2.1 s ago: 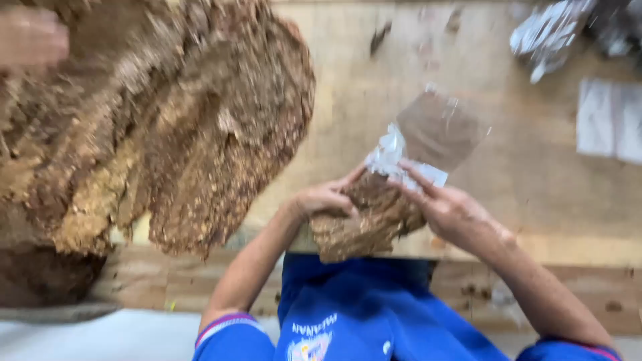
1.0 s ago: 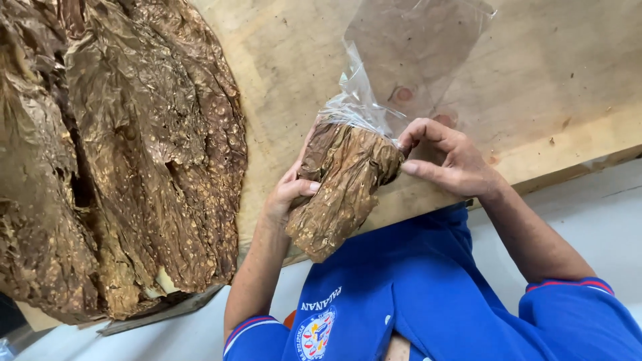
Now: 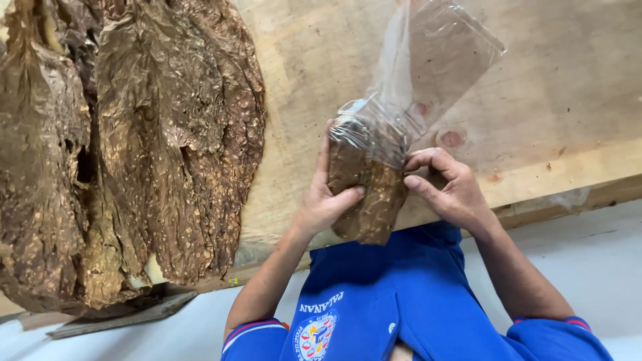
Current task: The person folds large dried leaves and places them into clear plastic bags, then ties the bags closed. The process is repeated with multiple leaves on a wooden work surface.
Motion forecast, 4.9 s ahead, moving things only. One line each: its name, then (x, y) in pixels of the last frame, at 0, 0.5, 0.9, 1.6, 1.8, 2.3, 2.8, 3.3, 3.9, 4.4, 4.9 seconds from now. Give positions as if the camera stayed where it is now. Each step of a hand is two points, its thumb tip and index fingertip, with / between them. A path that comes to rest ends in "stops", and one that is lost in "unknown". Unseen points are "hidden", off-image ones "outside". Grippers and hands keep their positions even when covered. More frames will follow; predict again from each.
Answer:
folded dried leaf bundle: (369, 175) (391, 166) (394, 175) (397, 176) (403, 171) (408, 149) (447, 132) (419, 133) (398, 142) (409, 141) (402, 135)
clear plastic bag: (421, 80) (405, 82) (406, 65) (392, 75) (399, 77) (416, 63) (455, 45) (453, 55) (421, 71) (425, 68) (409, 72)
left hand: (366, 189)/(329, 124) (390, 184)/(344, 125) (342, 167)/(336, 137) (342, 147)/(345, 141) (348, 157)/(350, 153) (399, 237)/(366, 151) (388, 229)/(355, 152) (413, 195)/(384, 140) (393, 183)/(406, 160) (399, 208)/(410, 161) (413, 196)/(411, 148)
right hand: (406, 179)/(407, 168) (400, 184)/(430, 145) (404, 182)/(428, 151) (410, 179)/(431, 152) (415, 174)/(440, 150) (422, 158)/(445, 139) (462, 143)/(461, 118) (435, 159)/(453, 134) (425, 132)/(447, 110) (432, 129)/(439, 120) (418, 149)/(424, 145)

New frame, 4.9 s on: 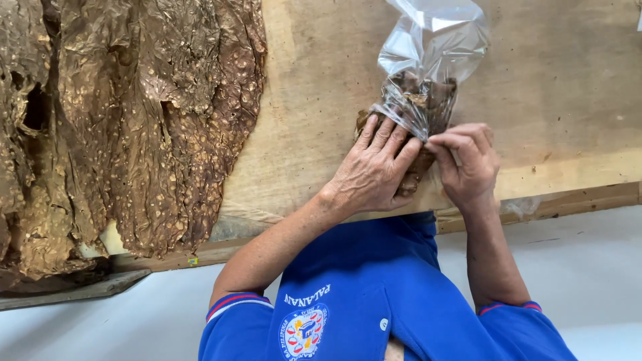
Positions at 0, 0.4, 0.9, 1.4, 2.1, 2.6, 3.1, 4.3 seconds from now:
folded dried leaf bundle: (409, 125) (412, 114) (419, 109) (421, 108) (428, 107) (410, 85) (395, 61) (417, 83)
clear plastic bag: (429, 60) (452, 52) (456, 51) (454, 50) (462, 46) (450, 22) (417, 22) (425, 69)
left hand: (410, 188)/(418, 139) (429, 189)/(424, 145) (420, 190)/(406, 119) (411, 186)/(409, 121) (422, 168)/(430, 127) (355, 125)/(372, 97) (340, 111)/(366, 97) (385, 145)/(390, 138)
right hand: (427, 141)/(434, 138) (426, 145)/(431, 141) (428, 142)/(433, 138) (432, 142)/(437, 137) (432, 150)/(437, 145) (458, 78)/(460, 59) (412, 118)/(444, 88) (375, 135)/(368, 128)

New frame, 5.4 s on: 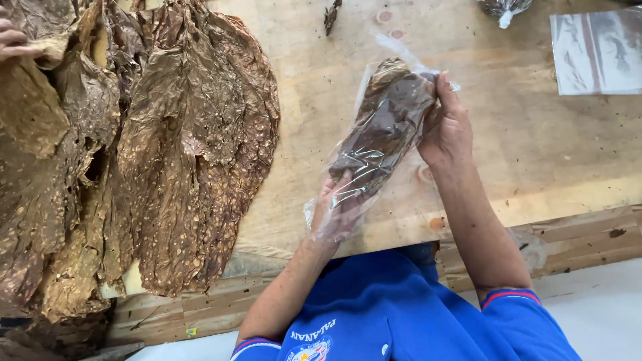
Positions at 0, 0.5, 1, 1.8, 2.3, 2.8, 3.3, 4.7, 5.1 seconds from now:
folded dried leaf bundle: (383, 125) (394, 119) (400, 103) (376, 140) (366, 165) (368, 164) (368, 162) (369, 187) (353, 226)
clear plastic bag: (379, 135) (389, 130) (391, 123) (376, 148) (367, 176) (369, 174) (369, 172) (377, 182) (357, 218)
left hand: (353, 168)/(353, 166) (360, 173)/(357, 153) (348, 190)/(329, 160) (401, 213)/(405, 184) (398, 165)/(406, 139) (397, 168)/(403, 141) (397, 167)/(403, 140) (373, 198)/(376, 171) (422, 178)/(416, 138)
right hand: (445, 74)/(423, 76) (395, 112)/(390, 106) (429, 97)/(493, 69) (372, 203)/(352, 204) (369, 231)/(358, 226) (369, 231)/(359, 225) (369, 228)/(358, 224) (453, 110)/(439, 143) (380, 117)/(368, 160)

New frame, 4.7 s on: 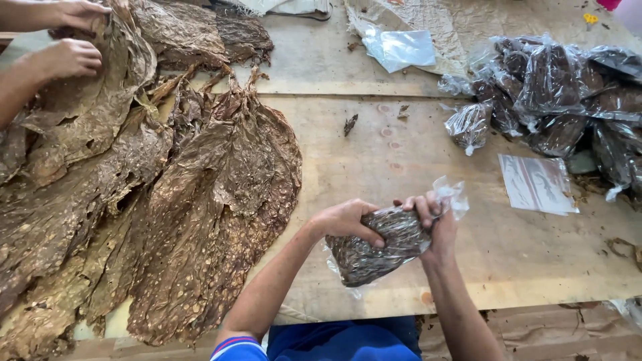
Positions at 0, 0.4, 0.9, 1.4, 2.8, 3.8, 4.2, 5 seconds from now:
folded dried leaf bundle: (379, 244) (373, 265) (377, 271) (395, 235) (404, 222) (386, 223) (384, 217) (397, 209)
clear plastic bag: (386, 241) (377, 259) (380, 259) (394, 227) (406, 218) (397, 212) (398, 208) (401, 205)
left hand: (384, 251)/(385, 232) (431, 227)/(424, 203) (419, 175)/(411, 189) (384, 160)/(380, 174) (410, 194)/(410, 191) (419, 199)/(417, 196) (411, 195)/(409, 196) (406, 191)/(409, 181)
right hand: (445, 192)/(436, 215) (403, 181)/(390, 212) (395, 211)/(380, 229) (401, 203)/(403, 215) (422, 210)/(418, 203) (424, 200)/(420, 191) (423, 201)/(423, 198) (418, 197)/(412, 194)

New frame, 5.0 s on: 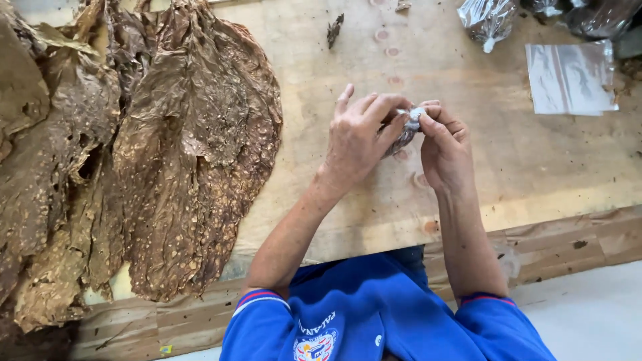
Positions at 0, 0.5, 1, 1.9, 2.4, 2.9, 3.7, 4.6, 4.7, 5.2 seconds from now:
folded dried leaf bundle: (395, 138) (389, 139) (380, 140) (426, 148) hidden hidden hidden hidden hidden (552, 57)
clear plastic bag: (400, 132) (393, 106) (378, 129) (424, 148) hidden hidden hidden hidden hidden (549, 57)
large dried leaves: (198, 155) (198, 155) (198, 155) (198, 155) (198, 155) (201, 129) (296, 141) (304, 155) (300, 153) (295, 165)
left hand: (405, 116)/(409, 102) (396, 114)/(392, 107) (365, 101)/(364, 97) (330, 173)/(328, 163) (297, 174)/(291, 165) (231, 155)/(223, 147) (320, 149)/(311, 148) (295, 94)/(293, 95) (273, 97)/(273, 84) (261, 92)/(262, 76)
right hand: (421, 120)/(414, 117) (396, 111)/(393, 113) (374, 100)/(370, 85) (366, 157)/(360, 151) (447, 86)/(442, 72) (269, 87)/(281, 79) (377, 89)/(385, 93) (316, 25)/(327, 27) (324, 14)/(330, 9) (298, 24)/(312, 11)

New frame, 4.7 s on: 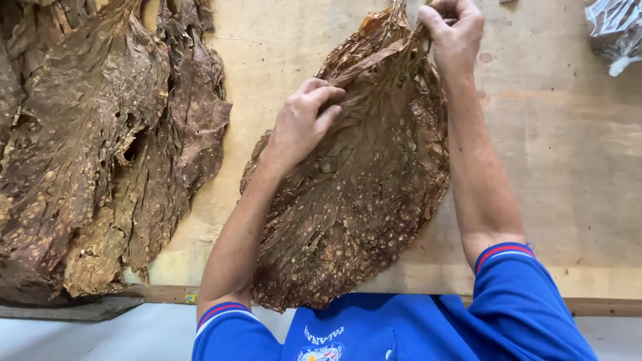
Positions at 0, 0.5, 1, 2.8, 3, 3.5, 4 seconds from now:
large dried leaves: (356, 175) (344, 178) (359, 164) (333, 166) stops
clear plastic bag: hidden hidden hidden (617, 98) (537, 123) (502, 137) (612, 95)
left hand: (338, 110)/(340, 94) (322, 96)/(327, 78) (396, 168)/(404, 123) (507, 152)/(505, 151) (441, 108)/(430, 119) (422, 98)/(401, 121) (500, 100)/(493, 82)
right hand: (417, 10)/(426, 5) (379, 16)/outside unknown

